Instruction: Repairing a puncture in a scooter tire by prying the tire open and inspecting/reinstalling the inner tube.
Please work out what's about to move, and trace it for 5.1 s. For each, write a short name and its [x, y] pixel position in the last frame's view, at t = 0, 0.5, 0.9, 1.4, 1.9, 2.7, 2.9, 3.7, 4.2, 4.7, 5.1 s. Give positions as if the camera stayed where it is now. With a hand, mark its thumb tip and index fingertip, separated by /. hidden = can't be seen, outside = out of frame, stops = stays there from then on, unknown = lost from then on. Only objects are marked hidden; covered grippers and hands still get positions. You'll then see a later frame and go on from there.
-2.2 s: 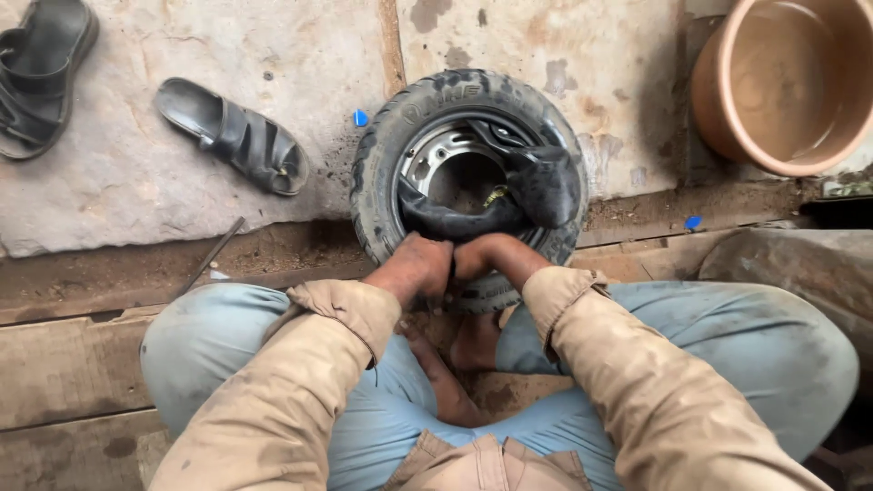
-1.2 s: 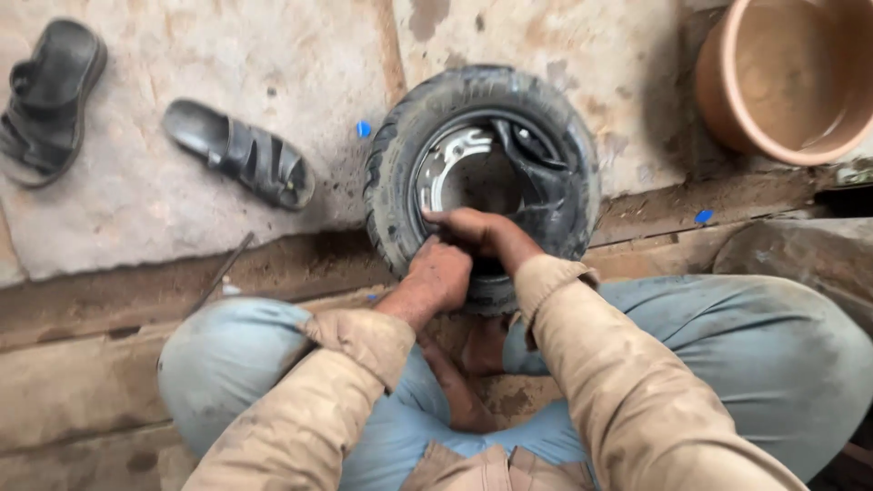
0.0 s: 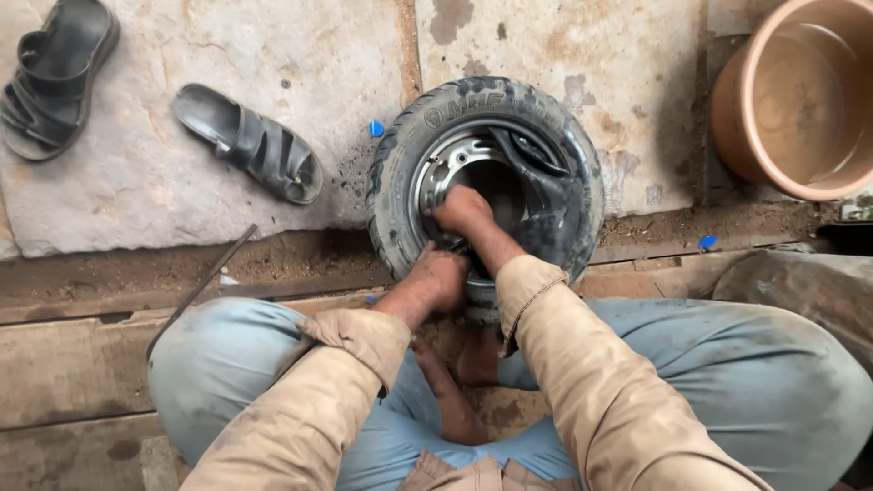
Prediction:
scooter tire with silver rim: [486, 195] [480, 193] [472, 173] [487, 173] [479, 198] [476, 198] [470, 195] [479, 195] [471, 197] [478, 199] [477, 202]
black rubber inner tube: [543, 215] [537, 219] [487, 234] [484, 203] [476, 226] [473, 244] [470, 241] [457, 240] [434, 252] [435, 253] [448, 258]
left hand: [460, 314]/[463, 275] [429, 267]/[435, 253] [429, 235]/[417, 221] [530, 296]/[528, 246] [541, 315]/[510, 267] [512, 313]/[504, 287] [505, 307]/[500, 287] [506, 302]/[504, 291] [508, 312]/[498, 281] [513, 312]/[498, 280] [516, 311]/[498, 279]
right hand: [424, 212]/[450, 207] [430, 170]/[451, 182] [457, 181]/[459, 172] [512, 189]/[522, 178] [525, 235]/[520, 220] [532, 238]/[534, 228] [521, 227]/[535, 221] [443, 223]/[457, 235] [540, 222]/[536, 213] [554, 230]/[553, 212] [532, 226]/[536, 228]

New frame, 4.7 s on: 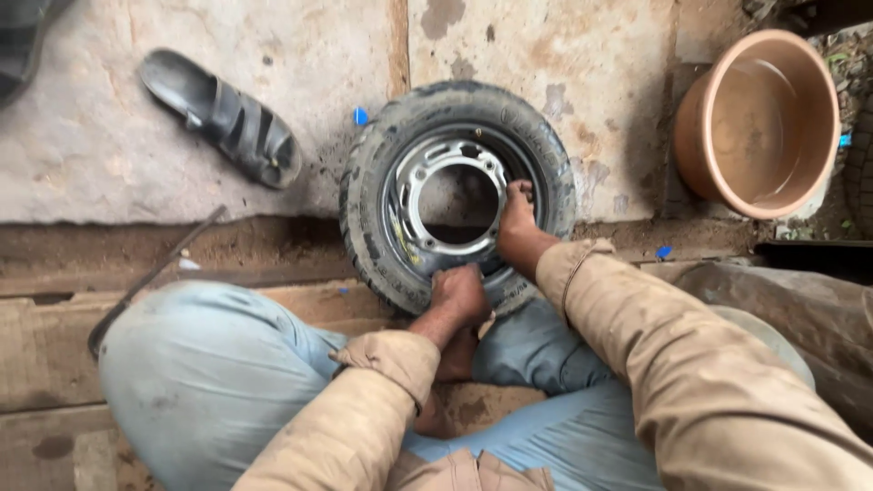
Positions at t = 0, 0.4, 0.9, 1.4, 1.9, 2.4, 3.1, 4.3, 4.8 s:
scooter tire with silver rim: [457, 199] [458, 203] [495, 221] [469, 210] [466, 209] stops
black rubber inner tube: [413, 252] [430, 261] stops
left hand: [490, 313]/[476, 281] [493, 313]/[475, 281] [505, 258]/[497, 248] [427, 162]/[410, 82] [413, 146]/[428, 89] [463, 123]/[483, 85] [464, 131]/[486, 76] [462, 116]/[489, 76] [463, 117]/[493, 76]
right hand: [529, 234]/[528, 216] [512, 230]/[514, 232] [488, 204]/[490, 198] [470, 197]/[497, 168] [473, 200]/[493, 170] [469, 166]/[483, 139] [459, 173]/[479, 147] [448, 213]/[505, 195] [481, 169]/[524, 176]

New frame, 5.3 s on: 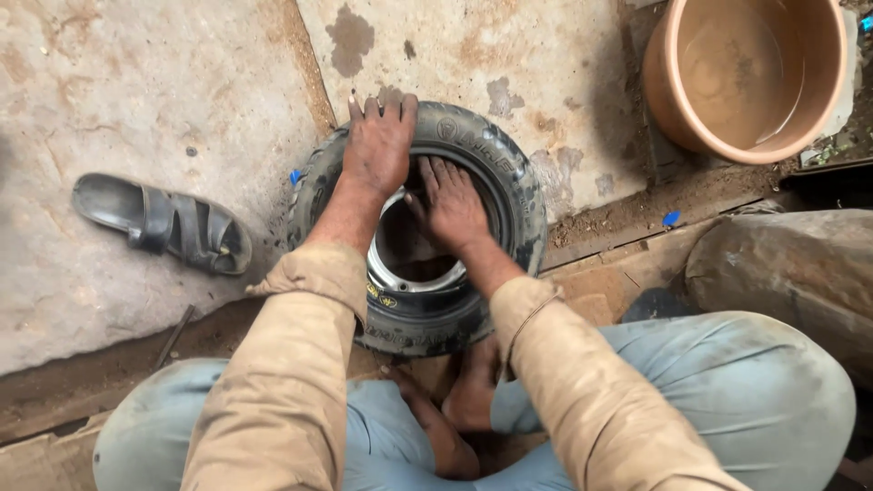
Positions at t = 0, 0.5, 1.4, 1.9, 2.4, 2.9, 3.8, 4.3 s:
left hand: [386, 146]/[405, 95] [395, 158]/[404, 94] [391, 145]/[398, 98] [383, 141]/[393, 102] [389, 142]/[392, 101] [385, 156]/[400, 109] [396, 167]/[397, 122] [394, 167]/[400, 122]
right hand: [406, 195]/[426, 155] [395, 194]/[417, 158] [400, 198]/[415, 163] [386, 204]/[420, 160] [392, 195]/[419, 164] [388, 204]/[414, 170] [395, 199]/[414, 179] [396, 202]/[409, 184]

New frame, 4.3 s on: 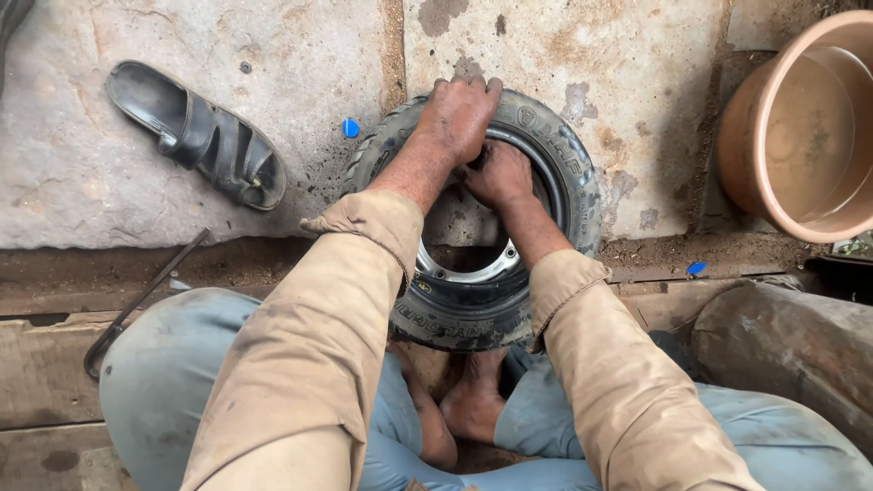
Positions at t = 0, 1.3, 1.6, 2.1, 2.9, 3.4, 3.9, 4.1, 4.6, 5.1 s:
scooter tire with silver rim: [472, 218] [471, 205] [464, 210] [470, 206] [464, 210] [480, 257] [484, 244] [485, 238] stops
black rubber inner tube: [431, 291] [431, 291] [431, 291] [431, 291] [431, 291] [431, 291] [426, 307] [425, 300] [425, 299] [423, 314]
left hand: [467, 132]/[489, 84] [473, 119]/[490, 51] [468, 142]/[477, 59] [448, 111]/[462, 56] [455, 307]/[456, 286] [485, 367]/[483, 321] [493, 387]/[485, 340] [493, 386]/[485, 341] [492, 386]/[479, 342] [490, 387]/[476, 347]
right hand: [457, 170]/[473, 154] [464, 198]/[488, 156] [476, 216]/[479, 180] [431, 269]/[441, 251] [498, 306]/[488, 287] [530, 291]/[529, 281] [519, 305]/[527, 293] [511, 305]/[523, 286] [500, 304]/[510, 283] [528, 301]/[548, 289]

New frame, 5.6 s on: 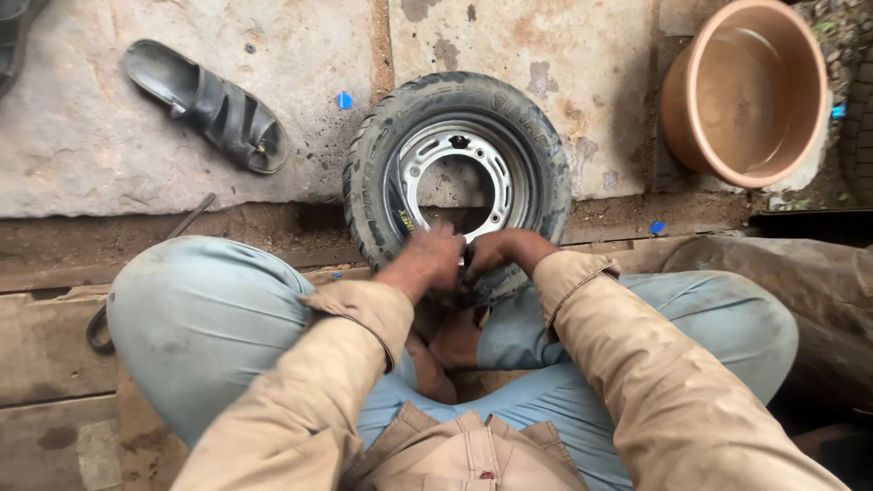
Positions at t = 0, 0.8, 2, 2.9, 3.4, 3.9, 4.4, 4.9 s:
scooter tire with silver rim: [457, 187] [460, 177] [453, 164] [447, 165] [453, 165] stops
left hand: [453, 281]/[452, 245] [419, 273]/[422, 263] [396, 270]/[407, 236] [387, 278]/[394, 237] [393, 270]/[400, 226] [410, 225]/[405, 204] [391, 179]/[321, 125] [391, 148]/[353, 71]
right hand: [470, 290]/[468, 275] [463, 288]/[471, 261] [448, 268]/[455, 243] [438, 277]/[447, 260] [420, 257]/[412, 231] [414, 250]/[409, 231] [413, 201]/[419, 194] [408, 179]/[411, 175]

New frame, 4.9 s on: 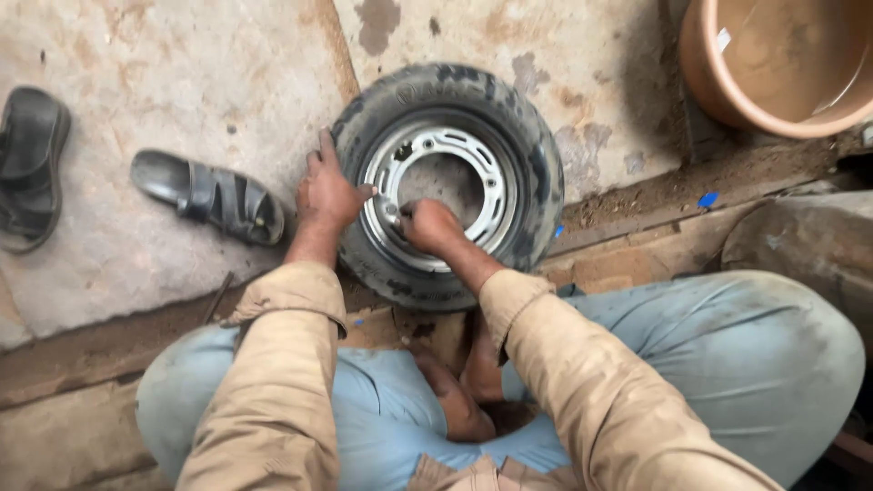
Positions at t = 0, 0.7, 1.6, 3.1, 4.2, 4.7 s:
scooter tire with silver rim: [442, 187] [442, 185] [422, 155] [434, 102] [451, 140] [450, 147]
flat-tipped metal tire lever: hidden hidden hidden hidden [809, 196] [609, 190]
left hand: [372, 191]/[317, 126] [359, 182]/[318, 120] [410, 183]/[381, 146] [381, 122]/[365, 84] [361, 172]/[324, 163] [382, 182]/[303, 159]
right hand: [394, 218]/[400, 210] [402, 150]/[407, 147] [523, 73]/[531, 74] [618, 338]/[618, 337] [808, 172]/[821, 161] [590, 215]/[600, 215]

